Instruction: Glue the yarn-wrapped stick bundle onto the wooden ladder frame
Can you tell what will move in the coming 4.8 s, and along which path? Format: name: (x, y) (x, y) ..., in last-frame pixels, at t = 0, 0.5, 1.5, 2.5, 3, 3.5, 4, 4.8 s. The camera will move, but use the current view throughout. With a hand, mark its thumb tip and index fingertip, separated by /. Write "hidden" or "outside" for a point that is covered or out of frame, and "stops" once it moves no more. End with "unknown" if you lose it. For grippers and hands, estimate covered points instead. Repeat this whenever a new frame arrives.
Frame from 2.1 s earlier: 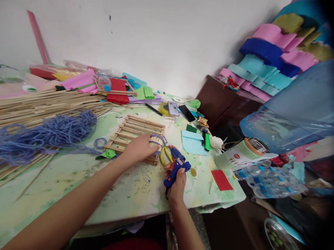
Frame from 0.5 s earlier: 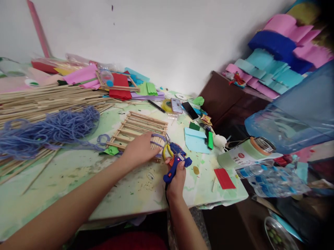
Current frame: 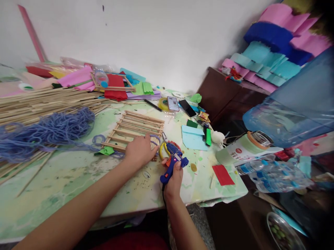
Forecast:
blue hot glue gun: (173, 164) (173, 165) (174, 164) (178, 133) (176, 126) (176, 130) (172, 139) (166, 153)
yarn-wrapped stick bundle: (153, 143) (150, 145) (155, 142) (155, 142) (152, 143) (147, 147) (148, 143) (134, 137)
wooden ladder frame: (136, 133) (136, 133) (136, 133) (136, 133) (135, 130) (112, 139) (132, 128) (132, 135)
left hand: (160, 144)/(148, 139) (140, 130)/(135, 131) (161, 146)/(149, 130) (158, 146)/(149, 131) (157, 148)/(144, 129) (152, 151)/(136, 134) (150, 150)/(141, 128) (139, 138)/(138, 131)
right hand: (180, 161)/(167, 162) (181, 162)/(167, 161) (179, 163)/(166, 162) (180, 131)/(171, 138) (181, 124)/(170, 128) (184, 132)/(168, 131) unknown

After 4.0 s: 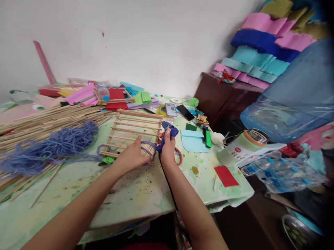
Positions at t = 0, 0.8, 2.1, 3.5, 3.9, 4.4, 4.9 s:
blue hot glue gun: (170, 144) (165, 157) (164, 155) (160, 174) (160, 173) (160, 174) (175, 159)
yarn-wrapped stick bundle: (148, 149) (135, 144) (134, 143) (134, 144) (134, 144) (134, 144) (145, 147)
wooden ladder frame: (133, 136) (133, 143) stops
left hand: (150, 155)/(140, 135) (139, 145)/(138, 138) (137, 144)/(135, 137) (137, 144)/(135, 136) (137, 144)/(136, 136) (137, 144)/(135, 136) (147, 149)/(141, 139)

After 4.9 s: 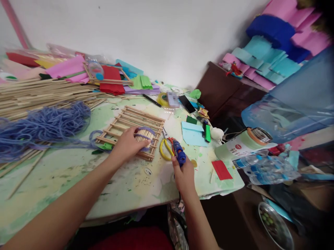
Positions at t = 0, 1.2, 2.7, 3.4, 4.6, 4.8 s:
blue hot glue gun: (178, 152) (166, 147) (162, 156) (163, 166) (175, 158) (178, 158)
left hand: (148, 140)/(141, 128) (146, 138)/(139, 128) (145, 138)/(139, 127) (146, 138)/(139, 128) (151, 146)/(145, 135) (152, 145)/(144, 134)
right hand: (173, 156)/(173, 159) (160, 149)/(162, 158) (158, 159)/(160, 169) (159, 173)/(164, 184) (170, 164)/(171, 173) (172, 164)/(171, 172)

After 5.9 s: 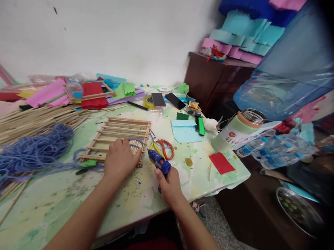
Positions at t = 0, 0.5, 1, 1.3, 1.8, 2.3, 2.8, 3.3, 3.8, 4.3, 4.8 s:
blue hot glue gun: (160, 162) (167, 153) (161, 154) (166, 158) stops
left hand: (140, 148)/(129, 143) (134, 144)/(123, 135) (99, 133)/(101, 134) (130, 165)/(130, 136) (131, 163)/(134, 143) (127, 160)/(131, 141) (127, 155)/(131, 137) (127, 155)/(132, 137) (130, 156)/(133, 139) (129, 156)/(133, 137) (129, 164)/(130, 137)
right hand: (156, 169)/(157, 177) (164, 157)/(171, 156) (158, 158)/(167, 150) (132, 158)/(141, 141) (133, 166)/(134, 146) (134, 167)/(142, 139) (143, 156)/(145, 146) (141, 161)/(144, 152) (140, 161)/(139, 155) (147, 135)/(152, 136) (145, 129)/(149, 128)

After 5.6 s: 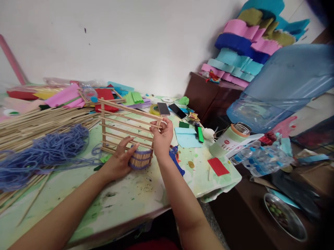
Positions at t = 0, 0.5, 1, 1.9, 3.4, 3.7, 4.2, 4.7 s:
yarn-wrapped stick bundle: (140, 159) (139, 158) (142, 156) (143, 154) (140, 148) (140, 148) (141, 147) (142, 146)
left hand: (132, 160)/(140, 145) (145, 163)/(126, 142) (145, 159)/(133, 142) (145, 156)/(136, 141) (143, 147)/(135, 137) stops
right hand: (154, 126)/(162, 119) (154, 128)/(162, 121) (153, 127)/(162, 120) (151, 126)/(152, 122) (157, 131)/(150, 132) stops

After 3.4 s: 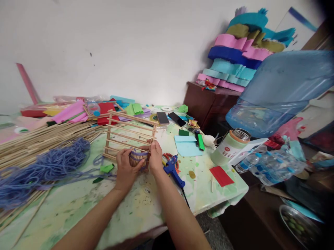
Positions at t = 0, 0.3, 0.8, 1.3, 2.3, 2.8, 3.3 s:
wooden ladder frame: (131, 138) (131, 138) (132, 138) (132, 138) (134, 138) (134, 137) (136, 133)
right hand: (154, 141)/(148, 142) (153, 141)/(148, 143) (153, 141)/(149, 142) (151, 141)/(149, 141) (141, 150)/(150, 140) (144, 150)/(149, 143) (154, 147)/(150, 142)

